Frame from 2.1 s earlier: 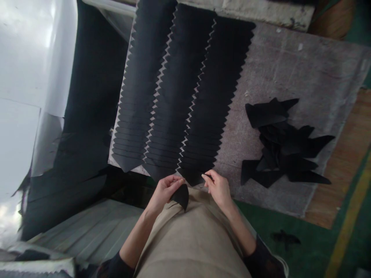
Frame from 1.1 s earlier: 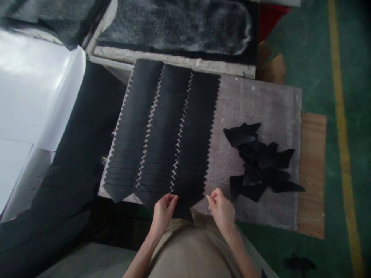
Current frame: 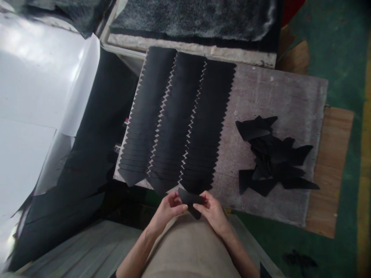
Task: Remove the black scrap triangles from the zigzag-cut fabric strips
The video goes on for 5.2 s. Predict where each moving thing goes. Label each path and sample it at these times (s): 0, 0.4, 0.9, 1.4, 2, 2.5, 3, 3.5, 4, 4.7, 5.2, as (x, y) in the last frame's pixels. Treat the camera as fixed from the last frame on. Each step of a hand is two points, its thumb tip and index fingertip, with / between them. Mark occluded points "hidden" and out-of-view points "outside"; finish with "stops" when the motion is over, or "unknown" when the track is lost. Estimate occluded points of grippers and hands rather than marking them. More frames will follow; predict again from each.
black triangular fabric piece: (191, 202) (194, 206) (194, 193) (195, 193) (195, 193) (206, 196) (219, 190) hidden hidden hidden hidden
bunch of black fabric pieces: (254, 127) (254, 127) (254, 127) (254, 127) (254, 127) (254, 127) (256, 129) (284, 128) (284, 140) (271, 125) (258, 125)
left hand: (188, 207)/(188, 196) (189, 208)/(189, 210) (183, 190)/(179, 195) (183, 187)/(180, 193) (182, 187)/(180, 192) (200, 194)/(199, 191) unknown
right hand: (194, 204)/(198, 203) (194, 205)/(197, 202) (205, 193)/(205, 197) (207, 192)/(208, 197) (208, 191)/(210, 194) (210, 194)/(212, 194) (272, 148)/(265, 132) (312, 134)/(298, 129) (330, 143)/(304, 138) (302, 115)/(294, 120) (318, 91)/(310, 98)

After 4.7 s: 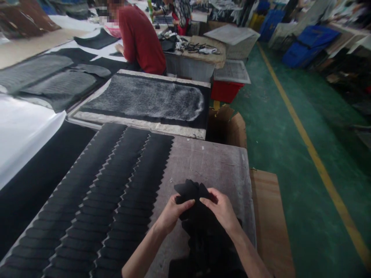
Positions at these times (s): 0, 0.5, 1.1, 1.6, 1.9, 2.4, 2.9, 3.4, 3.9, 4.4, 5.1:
bunch of black fabric pieces: (192, 198) (178, 200) (182, 181) (174, 174) (173, 172) (174, 171) (174, 169) (173, 166) (177, 156) (180, 153) (180, 153)
black triangular fabric piece: hidden (207, 180) (193, 171) (181, 143) (179, 141) (182, 141) (183, 139) (183, 139) (184, 139) (185, 138) (187, 138)
left hand: (194, 201)/(195, 197) (174, 198)/(176, 191) (181, 177)/(181, 176) (175, 170)/(175, 168) (174, 168)/(174, 165) (174, 167)/(174, 164) (174, 166)/(174, 163) (173, 162)/(174, 160) (178, 152)/(179, 150) (181, 148)/(182, 146) (182, 147)/(182, 147)
right hand: (203, 196)/(203, 198) (212, 173)/(214, 175) (195, 172)/(196, 176) (187, 143)/(187, 145) (184, 141)/(185, 142) (187, 140)/(189, 141) (189, 139)/(190, 139) (189, 139)/(190, 139) (189, 139)/(191, 139) (190, 139)/(191, 139) (196, 139)/(198, 141)

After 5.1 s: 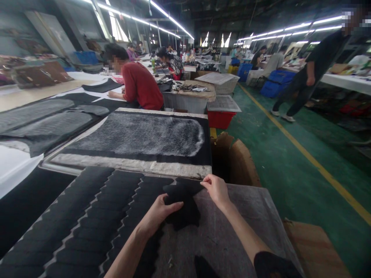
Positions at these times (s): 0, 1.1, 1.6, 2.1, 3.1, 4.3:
bunch of black fabric pieces: (182, 206) (181, 208) (180, 198) (185, 199) (187, 223) (180, 248)
black triangular fabric piece: (191, 185) (184, 181) (188, 183) stops
left hand: (184, 202)/(184, 199) (185, 203)/(184, 197) (187, 202)/(185, 196) (189, 204)/(185, 197) (191, 220)/(188, 210) (184, 251)/(185, 230)
right hand: (202, 182)/(204, 185) (190, 187)/(178, 180) (194, 186)/(181, 180) (210, 190)/(205, 182) unknown

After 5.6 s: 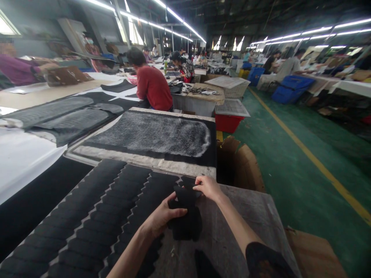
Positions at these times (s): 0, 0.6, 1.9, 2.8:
bunch of black fabric pieces: (185, 215) (186, 215) (185, 223) (179, 228)
left hand: (187, 211)/(186, 191) (190, 211)/(186, 191) (188, 220)/(187, 199) (182, 218)/(181, 208)
right hand: (194, 188)/(196, 187) (206, 188)/(209, 194) (194, 196)/(197, 197) (194, 201)/(202, 202)

